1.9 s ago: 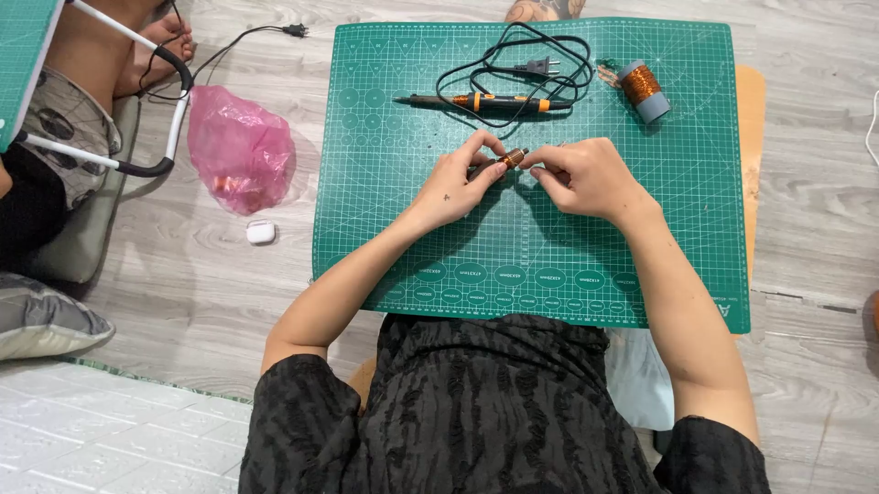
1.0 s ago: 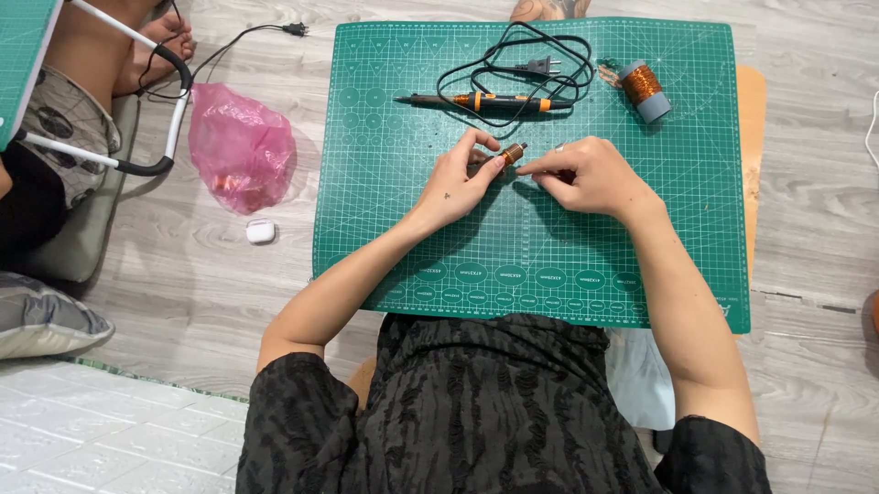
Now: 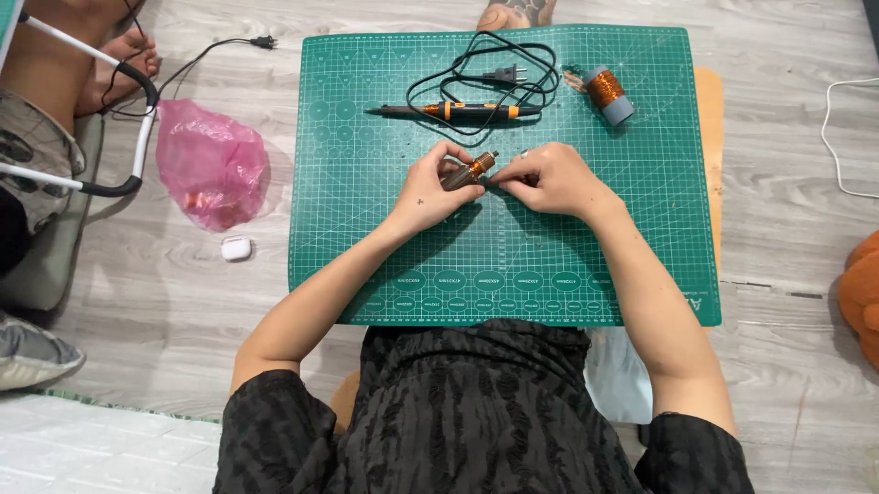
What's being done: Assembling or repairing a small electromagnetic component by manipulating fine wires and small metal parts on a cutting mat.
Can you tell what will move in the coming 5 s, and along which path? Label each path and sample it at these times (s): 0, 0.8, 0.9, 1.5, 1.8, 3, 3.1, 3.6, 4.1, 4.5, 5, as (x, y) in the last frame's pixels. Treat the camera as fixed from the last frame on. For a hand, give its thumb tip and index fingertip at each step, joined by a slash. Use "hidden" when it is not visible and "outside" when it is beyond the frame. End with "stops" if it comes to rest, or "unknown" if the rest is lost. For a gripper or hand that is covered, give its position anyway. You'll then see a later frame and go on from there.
dark cylindrical tool with copper wire coil: (470, 172) (492, 213) (492, 209) (491, 205) (490, 202) (461, 155) (459, 154) (456, 155) (462, 160) (466, 164) (488, 204)
left hand: (482, 192)/(467, 162) (489, 228)/(495, 202) (489, 226)/(495, 197) (494, 216)/(493, 186) (498, 211)/(491, 176) (467, 159)/(464, 150) (465, 154)/(461, 148) (464, 152)/(458, 145) (466, 156)/(458, 147) (470, 160)/(466, 146) (486, 218)/(496, 193)
right hand: (505, 181)/(495, 184) (511, 182)/(502, 183) (511, 180)/(504, 181) (506, 175)/(499, 175) (499, 165)/(504, 170) (500, 159)/(494, 169) (503, 153)/(494, 168) (505, 163)/(484, 173) (509, 160)/(484, 172) (510, 162)/(490, 172) (511, 185)/(502, 188)

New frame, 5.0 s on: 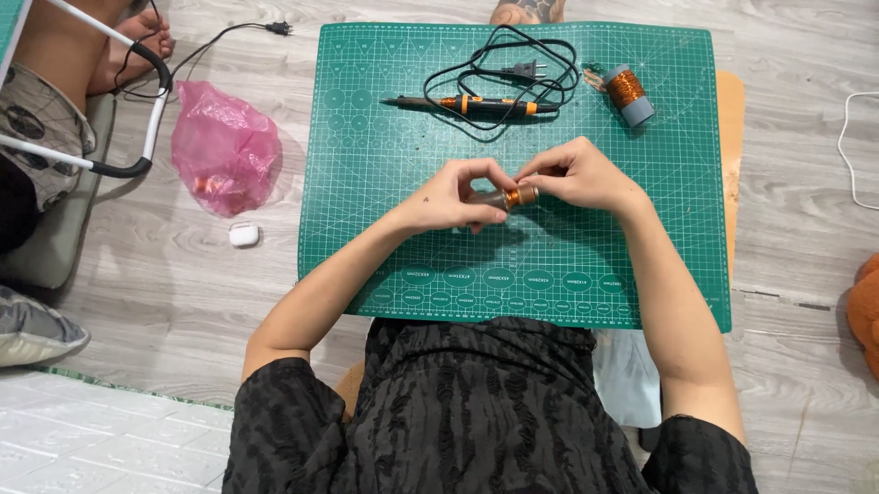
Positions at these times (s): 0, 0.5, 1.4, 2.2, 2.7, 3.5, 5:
dark cylindrical tool with copper wire coil: (504, 199) (503, 206) (494, 187) (494, 188) (494, 186) (479, 154) (479, 156)
left hand: (502, 214)/(513, 189) (504, 224)/(515, 177) (506, 195)/(504, 170) (505, 198)/(503, 165) (500, 200)/(498, 146) (483, 167)/(465, 117) (486, 167)/(479, 129)
right hand: (528, 182)/(519, 184) (520, 189)/(518, 191) (524, 176)/(521, 180) (525, 178)/(520, 181) (526, 177)/(519, 177) (529, 155)/(502, 142) (535, 170)/(505, 173)

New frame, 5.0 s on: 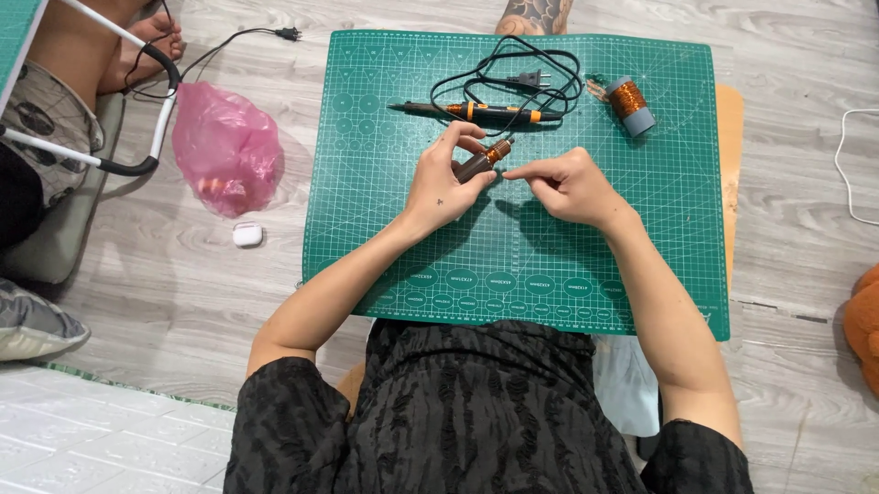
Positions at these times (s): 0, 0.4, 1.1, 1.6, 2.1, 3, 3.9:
dark cylindrical tool with copper wire coil: (483, 161) (490, 163) (503, 200) (495, 196) (490, 175) (485, 156) (484, 157)
left hand: (490, 172)/(484, 134) (493, 177)/(486, 149) (507, 217)/(510, 180) (504, 211)/(511, 184) (503, 188)/(507, 165) (495, 163)/(490, 144) (494, 161)/(488, 143)
right hand: (538, 175)/(508, 178) (534, 175)/(511, 176) (523, 169)/(530, 168) (512, 174)/(521, 175) (524, 168)/(518, 171) (529, 166)/(515, 173) (526, 173)/(514, 177)

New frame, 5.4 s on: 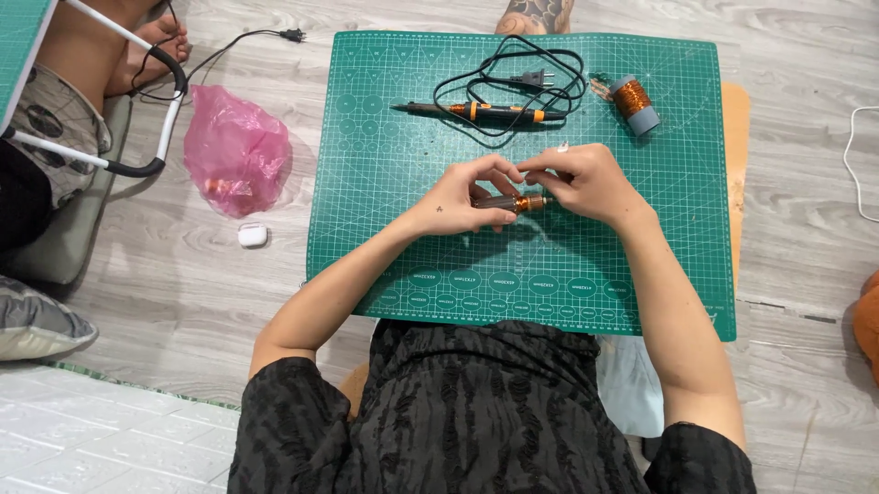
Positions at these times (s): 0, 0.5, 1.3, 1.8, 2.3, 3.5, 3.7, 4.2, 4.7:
dark cylindrical tool with copper wire coil: (511, 204) (511, 210) (509, 209) (508, 208) (507, 209) (501, 201) (497, 194) (493, 187) (490, 179)
left hand: (511, 215)/(520, 180) (511, 222)/(516, 170) (509, 219)/(518, 181) (510, 222)/(518, 185) (510, 221)/(520, 184) (511, 213)/(514, 191) (509, 204)/(514, 187) (503, 196)/(511, 179) (500, 188)/(504, 169)

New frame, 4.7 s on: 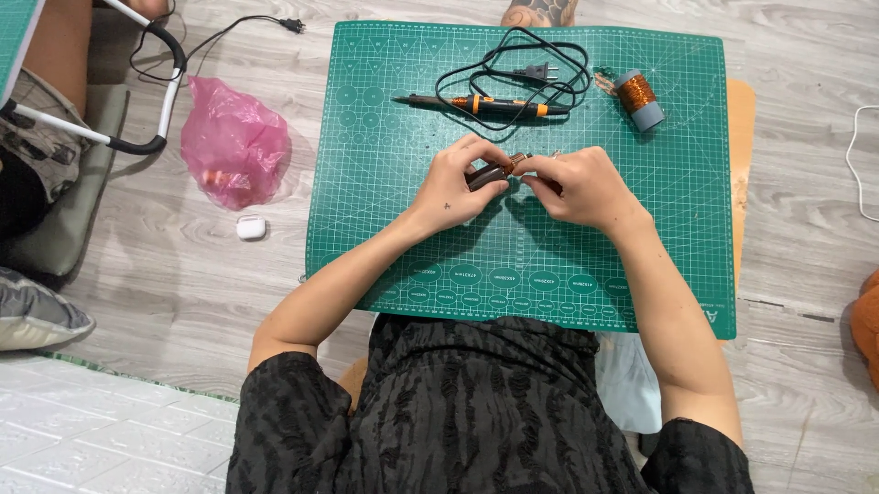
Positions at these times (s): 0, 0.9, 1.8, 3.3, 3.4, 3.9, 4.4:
dark cylindrical tool with copper wire coil: (494, 173) (494, 171) (491, 163) (505, 166) (507, 169) (511, 203) (507, 202)
left hand: (504, 181)/(508, 163) (503, 182)/(505, 162) (499, 172)/(499, 153) (503, 176)/(503, 150) (506, 179)/(504, 153) (505, 220)/(517, 183) (506, 220)/(517, 171)

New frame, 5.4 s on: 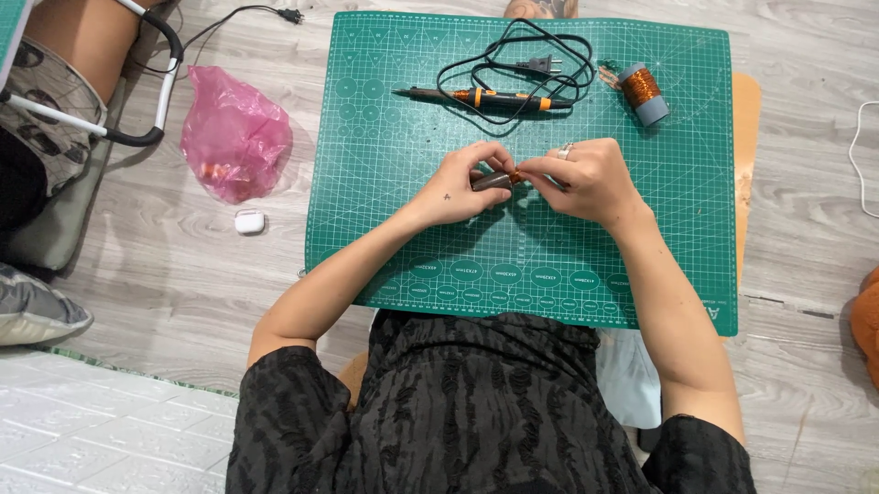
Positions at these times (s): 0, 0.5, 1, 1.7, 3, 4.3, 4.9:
dark cylindrical tool with copper wire coil: (497, 180) (493, 171) (497, 166) (493, 155) (513, 194) (497, 167) (491, 155)
left hand: (507, 190)/(513, 168) (504, 179)/(511, 164) (505, 177)/(515, 168) (503, 165)/(506, 148) (515, 209)/(525, 161) (506, 175)/(512, 158) (499, 163)/(506, 148)

